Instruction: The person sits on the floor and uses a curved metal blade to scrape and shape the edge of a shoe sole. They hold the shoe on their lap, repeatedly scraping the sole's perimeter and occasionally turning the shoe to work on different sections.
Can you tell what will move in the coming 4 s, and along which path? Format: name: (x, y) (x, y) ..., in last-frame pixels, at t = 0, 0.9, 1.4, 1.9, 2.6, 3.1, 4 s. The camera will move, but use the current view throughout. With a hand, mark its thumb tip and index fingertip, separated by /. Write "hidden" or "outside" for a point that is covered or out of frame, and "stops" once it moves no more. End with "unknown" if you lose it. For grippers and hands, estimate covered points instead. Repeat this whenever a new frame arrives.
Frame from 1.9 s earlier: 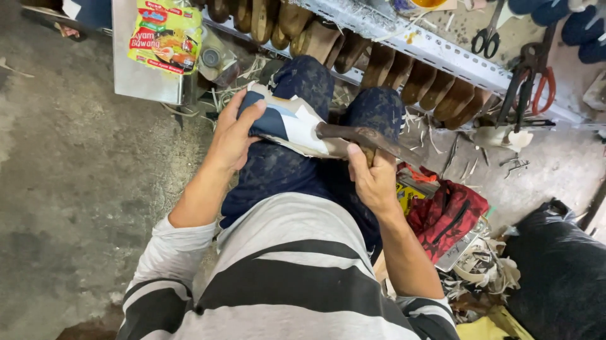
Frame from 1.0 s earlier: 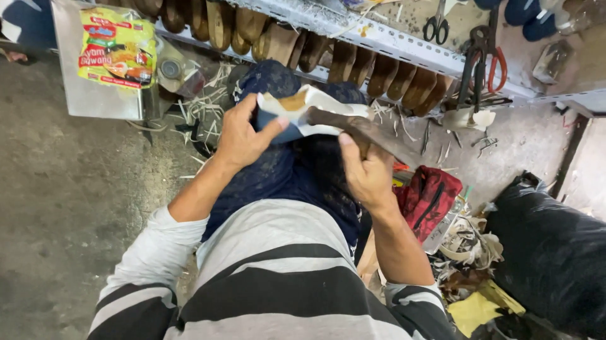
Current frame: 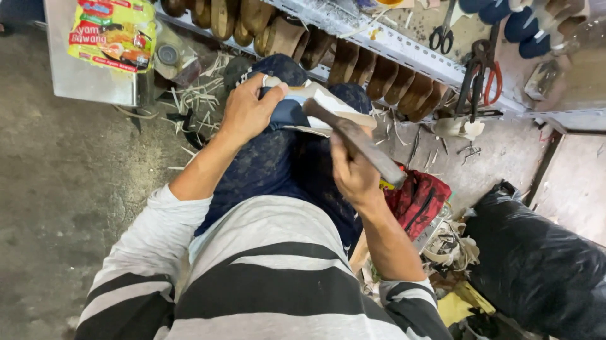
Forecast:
white, beige and blue shoe on a wooden last: (311, 107) (311, 105) (325, 116) (324, 109) (334, 120) (338, 117) (295, 114)
cobbler's hammer with curved metal head: (355, 139) (329, 121) (413, 179) (342, 182) (397, 165) (403, 163) (351, 205)
left hand: (282, 89)/(277, 88) (278, 93)/(276, 89) (290, 137)/(288, 107) (284, 138)/(275, 110) (341, 143)/(334, 113) (342, 184)/(343, 162) (284, 99)/(304, 101)
right hand: (335, 138)/(334, 132) (308, 124)/(318, 128) (344, 153)/(342, 178) (339, 185)/(340, 183) (404, 152)/(405, 153) (392, 152)/(389, 166) (404, 168)/(408, 164)

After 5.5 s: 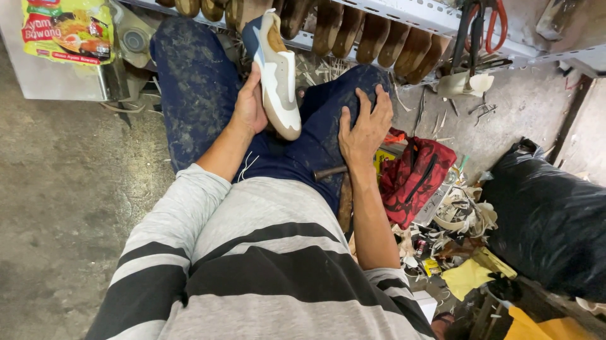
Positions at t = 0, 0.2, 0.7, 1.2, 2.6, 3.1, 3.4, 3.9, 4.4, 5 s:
white, beige and blue shoe on a wooden last: (275, 77) (273, 81) (272, 82) (275, 84) (279, 114) (283, 116) (284, 114) (287, 102) (267, 77) (270, 76)
left hand: (255, 65)/(274, 57) (251, 64)/(283, 63) (242, 62)/(293, 67) (246, 64)/(291, 63) (240, 84)/(298, 96) (250, 88)/(301, 99) (249, 85)/(301, 96) (203, 97)/(247, 39) (247, 63)/(282, 66) (245, 66)/(285, 63)

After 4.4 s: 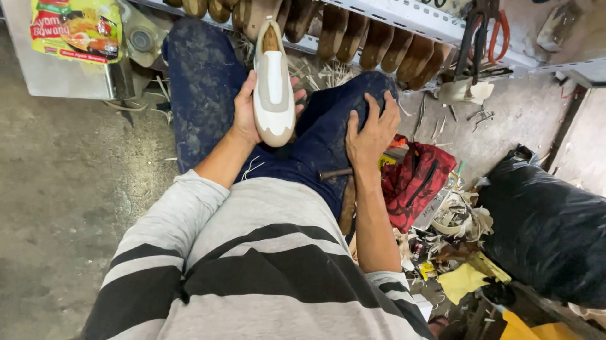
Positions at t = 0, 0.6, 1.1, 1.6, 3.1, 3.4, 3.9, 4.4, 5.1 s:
right hand: (355, 110)/(367, 95) (354, 109)/(365, 95) (355, 110)/(366, 95) (354, 110)/(366, 96) (282, 137)/(298, 108) stops

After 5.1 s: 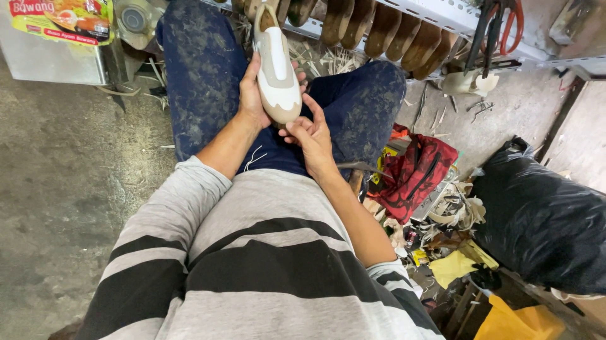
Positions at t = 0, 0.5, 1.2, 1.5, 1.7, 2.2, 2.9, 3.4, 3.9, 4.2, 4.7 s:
white, beige and blue shoe on a wooden last: (276, 66) (275, 58) (274, 53) (273, 38) (262, 87) (299, 146) (278, 115) (276, 105) (277, 102) (330, 98) (323, 100)
cobbler's hammer with curved metal head: (357, 174) (357, 174) (357, 174) (357, 174) (357, 174) (357, 174) (357, 174) (357, 174) (355, 174) (351, 175) (440, 153)
left hand: (255, 54)/(294, 58) (236, 47)/(295, 41) (235, 45)/(292, 33) (249, 45)/(281, 20) (203, 65)/(263, 26) (263, 149)/(312, 149) (219, 94)/(297, 104) (216, 90)/(292, 93) (240, 87)/(292, 82) (316, 143)/(320, 45) (305, 123)/(327, 64)
right hand: (288, 124)/(303, 96) (285, 130)/(312, 100) (283, 133)/(306, 99) (313, 131)/(321, 96) (353, 105)/(359, 73) (384, 76)/(359, 54) (353, 90)/(362, 76) (341, 105)/(355, 84) (344, 179)/(360, 183) (336, 183)/(353, 175) (417, 149)/(398, 164)

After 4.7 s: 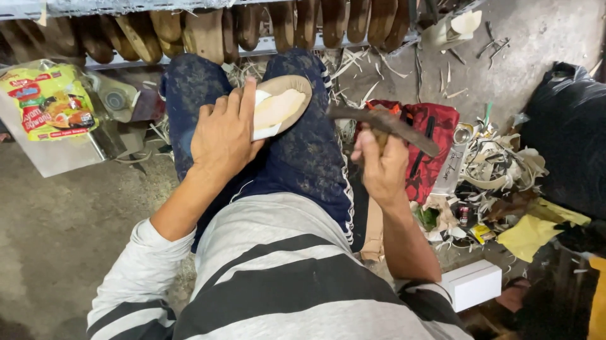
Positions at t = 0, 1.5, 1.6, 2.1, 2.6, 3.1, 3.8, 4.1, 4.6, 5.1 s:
white, beige and blue shoe on a wooden last: (265, 111) (257, 116) (253, 119) (247, 120) (245, 120) (250, 119) (249, 118) (251, 118) (276, 118) (273, 119)
cobbler's hammer with curved metal head: (383, 125) (373, 118) (374, 115) (345, 111) (361, 96) (375, 86) (375, 85) (367, 88) (390, 86) (391, 108)
left hand: (262, 138)/(250, 79) (314, 117)/(291, 98) (313, 113)/(290, 102) (308, 112)/(286, 103) (308, 113)/(284, 104) (312, 114)/(289, 103) (311, 115)/(289, 100) (312, 116)/(291, 101) (317, 123)/(308, 95) (322, 124)/(311, 105)
right hand: (361, 128)/(352, 148) (361, 126)/(360, 120) (360, 122)/(357, 131) (316, 116)/(329, 116) (337, 104)/(344, 119) (352, 99)/(354, 128) (356, 98)/(361, 123) (349, 98)/(358, 128) (377, 94)/(378, 115) (359, 121)/(365, 128)

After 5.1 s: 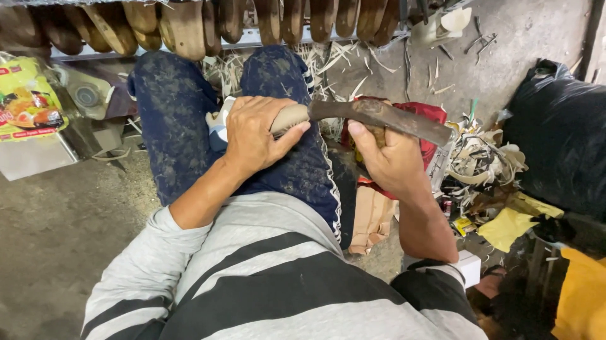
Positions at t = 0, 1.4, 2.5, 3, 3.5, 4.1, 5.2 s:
white, beige and blue shoe on a wooden last: (256, 123) (252, 121) (268, 121) (275, 121) (281, 121) (291, 111) (266, 109)
cobbler's hammer with curved metal head: (379, 115) (350, 75) (394, 152) (410, 119) (400, 150) (349, 173) (403, 113)
left hand: (308, 128)/(297, 108) (302, 121)/(290, 105) (301, 148)/(295, 113) (300, 146)/(298, 116) (309, 146)/(306, 117) (328, 140)/(327, 109) (288, 125)/(283, 94)
right hand: (346, 127)/(352, 133) (335, 91)/(340, 120) (352, 157)/(359, 144) (368, 134)/(363, 118) (355, 157)/(351, 144) (344, 156)/(349, 170) (364, 128)/(357, 131)

